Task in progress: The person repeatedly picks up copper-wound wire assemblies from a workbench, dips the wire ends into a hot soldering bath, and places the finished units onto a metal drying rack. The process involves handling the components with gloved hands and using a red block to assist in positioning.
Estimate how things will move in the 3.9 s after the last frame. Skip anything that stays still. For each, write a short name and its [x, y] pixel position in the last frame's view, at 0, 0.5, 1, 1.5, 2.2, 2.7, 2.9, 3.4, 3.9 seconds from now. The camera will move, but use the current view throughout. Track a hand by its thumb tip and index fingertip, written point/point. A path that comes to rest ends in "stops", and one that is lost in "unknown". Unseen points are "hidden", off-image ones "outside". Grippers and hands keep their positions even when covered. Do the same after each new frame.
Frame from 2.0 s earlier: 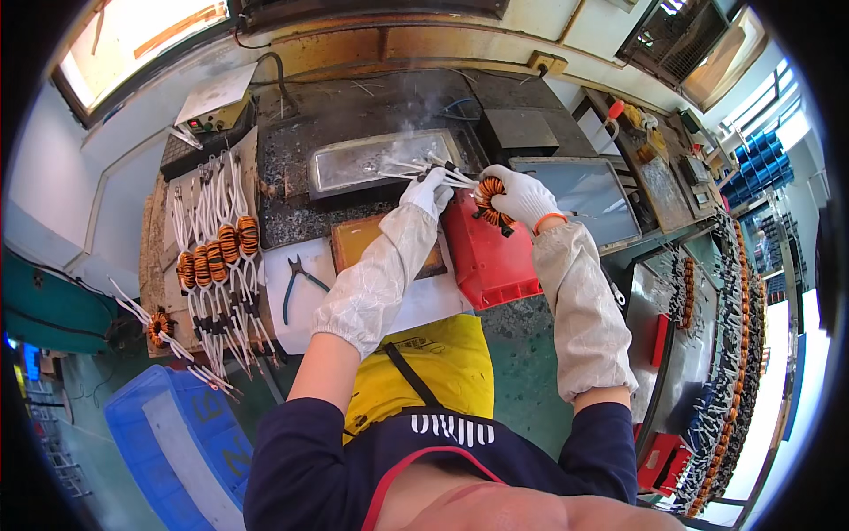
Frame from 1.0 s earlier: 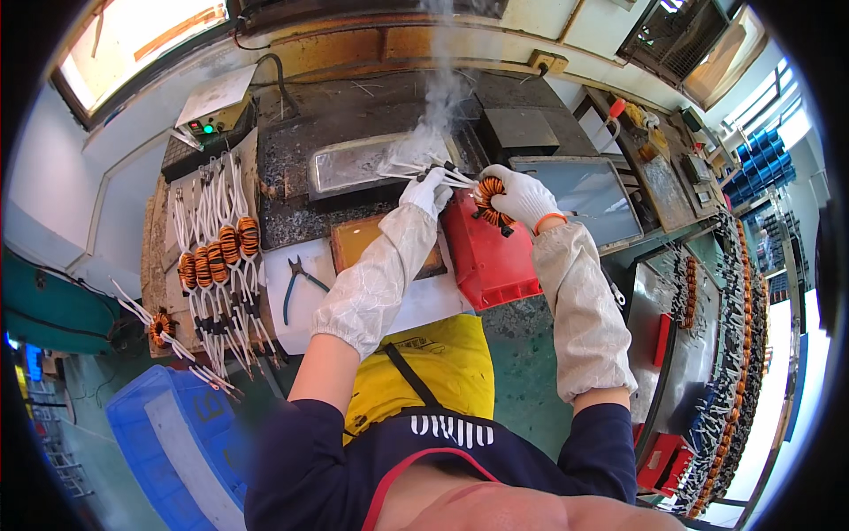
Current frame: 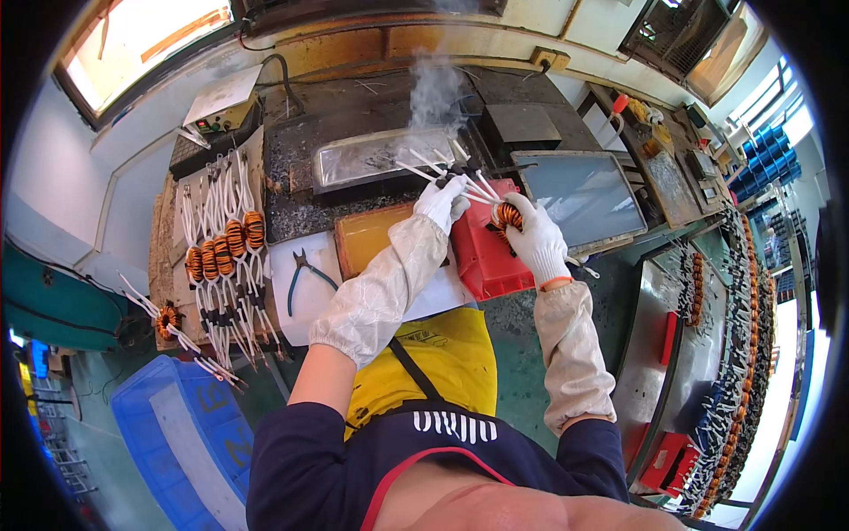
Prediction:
copper coil with white wire leads: [505, 218] [528, 230] [530, 238] [530, 243] [519, 222] [506, 215] [525, 224] [519, 223] [516, 221]
left hand: [460, 177]/[459, 176] [491, 276]/[490, 258] [486, 300]/[492, 273] [482, 298]/[489, 272] [488, 299]/[494, 273] [477, 294]/[483, 268] [489, 301]/[496, 277] [482, 299]/[489, 274] [473, 297]/[484, 272]
right hand: [512, 228]/[511, 198] [524, 237]/[545, 215] [524, 244]/[552, 232] [519, 245]/[546, 234] [516, 229]/[540, 211] [500, 228]/[523, 205] [519, 233]/[542, 214] [512, 231]/[536, 211] [505, 235]/[529, 210]

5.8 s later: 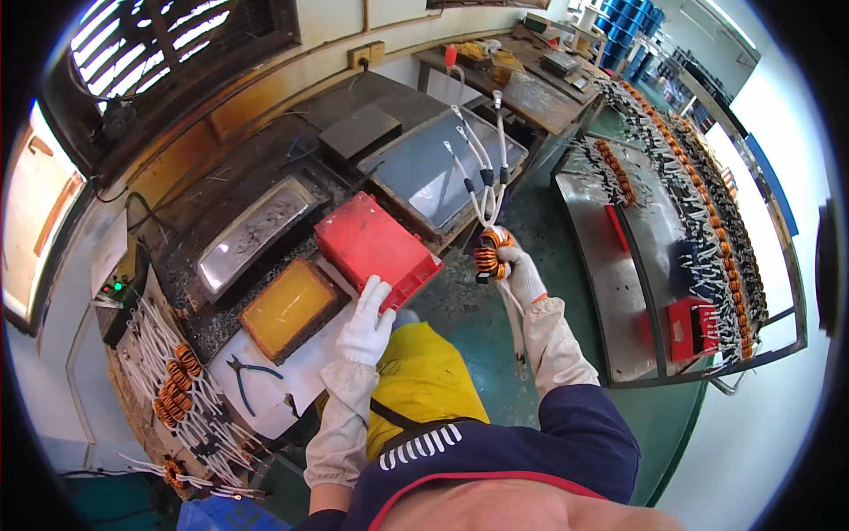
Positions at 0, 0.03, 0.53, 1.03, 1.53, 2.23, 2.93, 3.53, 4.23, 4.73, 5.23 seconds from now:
copper coil with white wire leads: [494, 252] [496, 254] [520, 248] [523, 229] [594, 274] [592, 260] [588, 237] [617, 224] [623, 219] [622, 217] hidden
left hand: [391, 315]/[385, 286] [391, 316]/[385, 287] [385, 324]/[381, 294] [407, 307]/[403, 285] [593, 278]/[607, 266] [593, 267]/[600, 255] [593, 235]/[590, 223] [630, 230]/[624, 221] [623, 228]/[619, 216] [506, 276]/[495, 279] [515, 311]/[506, 314]
right hand: [501, 250]/[490, 231] [503, 252]/[495, 231] [523, 246]/[525, 225] [531, 226]/[531, 208] [605, 275]/[620, 257] [610, 258]/[619, 241] [594, 392]/[592, 397] [613, 387]/[608, 398] [625, 376]/[620, 387] [607, 371]/[604, 376] [586, 295]/[582, 293]

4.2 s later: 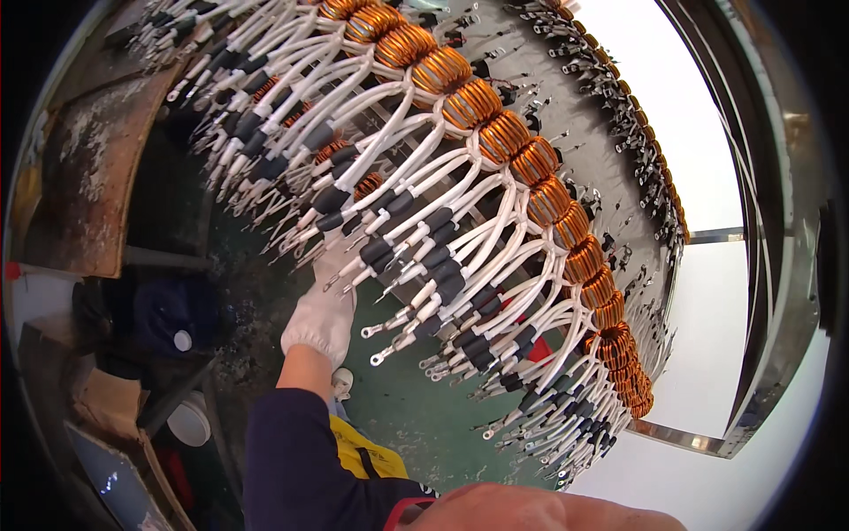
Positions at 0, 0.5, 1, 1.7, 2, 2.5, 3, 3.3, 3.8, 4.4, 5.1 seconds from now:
left hand: [364, 226]/[346, 205] [249, 450]/[245, 449] [282, 505]/[280, 499] outside outside outside outside outside outside outside outside
right hand: [447, 473]/[450, 468] [431, 438]/[433, 432] [348, 394]/[344, 383] outside outside outside outside outside outside outside outside

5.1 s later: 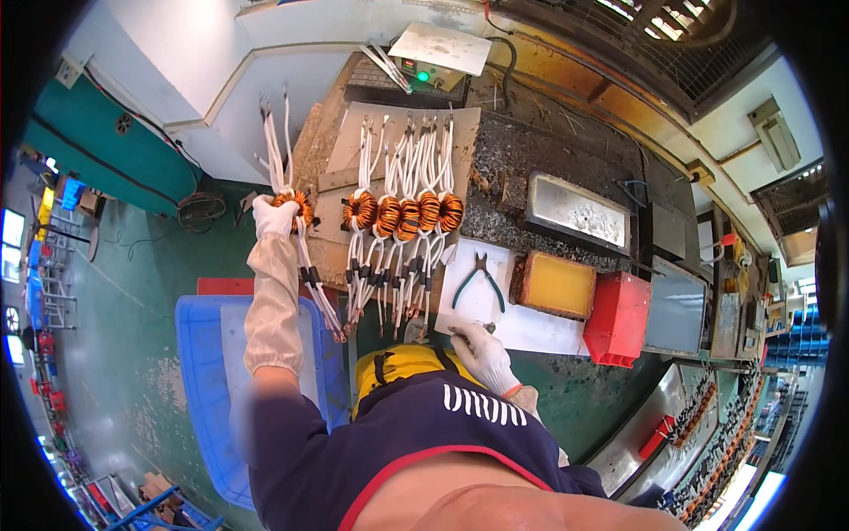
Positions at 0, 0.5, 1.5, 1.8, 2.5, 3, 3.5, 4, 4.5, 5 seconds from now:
copper coil with white wire leads: [292, 210] [494, 217] [644, 337] [652, 332] [638, 329] [632, 324] stops
left hand: [294, 206]/[271, 201] [492, 221]/[503, 192] [642, 336]/[647, 332] [640, 343]/[654, 331] [622, 290]/[620, 285] [584, 262]/[584, 260] [560, 265]/[570, 269] [579, 293]/[584, 290] [583, 292]/[583, 293] [595, 285]/[585, 287]
right hand: [456, 341]/[453, 328] [495, 361]/[494, 350] [642, 370]/[648, 359] [659, 333]/[669, 316] [635, 335]/[642, 315] [636, 339]/[644, 316] [635, 333]/[645, 315] [634, 333]/[642, 312] stops

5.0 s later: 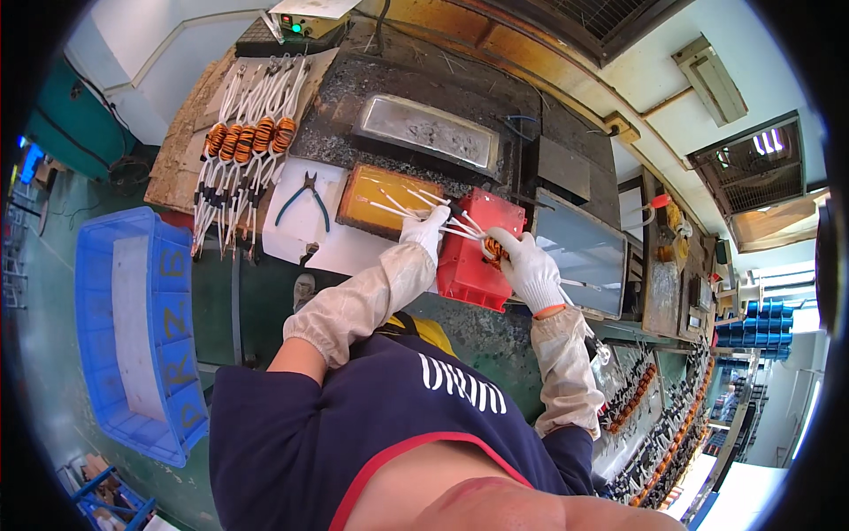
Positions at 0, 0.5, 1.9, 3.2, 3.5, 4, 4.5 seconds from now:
left hand: [444, 206]/[435, 212] [440, 207]/[433, 213] [427, 212]/[431, 213] [460, 223]/[481, 205] [456, 225]/[476, 206] [449, 225]/[471, 207] [449, 227]/[470, 208]

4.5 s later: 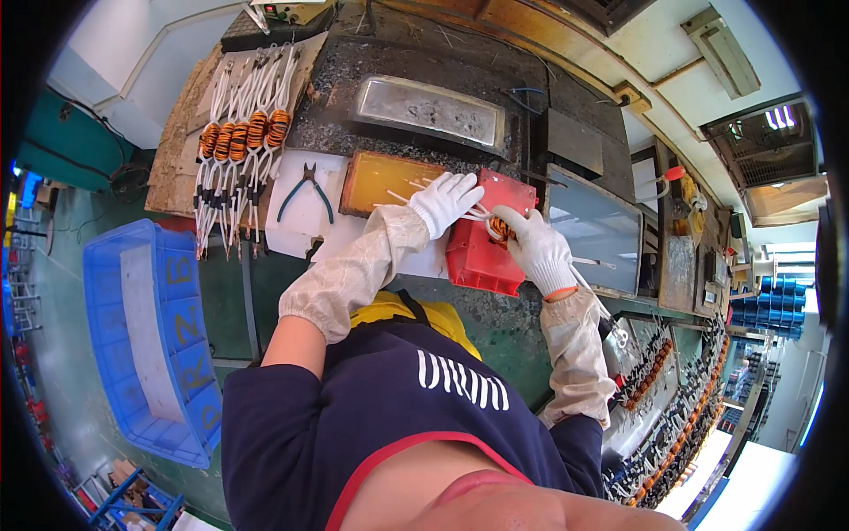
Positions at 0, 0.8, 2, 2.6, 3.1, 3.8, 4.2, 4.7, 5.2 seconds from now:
copper coil with white wire leads: [501, 228] [509, 233] [511, 211] [509, 197] [508, 194] stops
left hand: [457, 209]/[478, 188] [469, 223]/[492, 198] [445, 145]/[456, 149] [458, 141]/[465, 142] [463, 146]/[465, 145] [461, 159]/[461, 156] [472, 179]/[487, 145] stops
right hand: [514, 238]/[502, 212] [510, 248]/[515, 216] [504, 217]/[514, 202] [501, 199]/[514, 184] stops

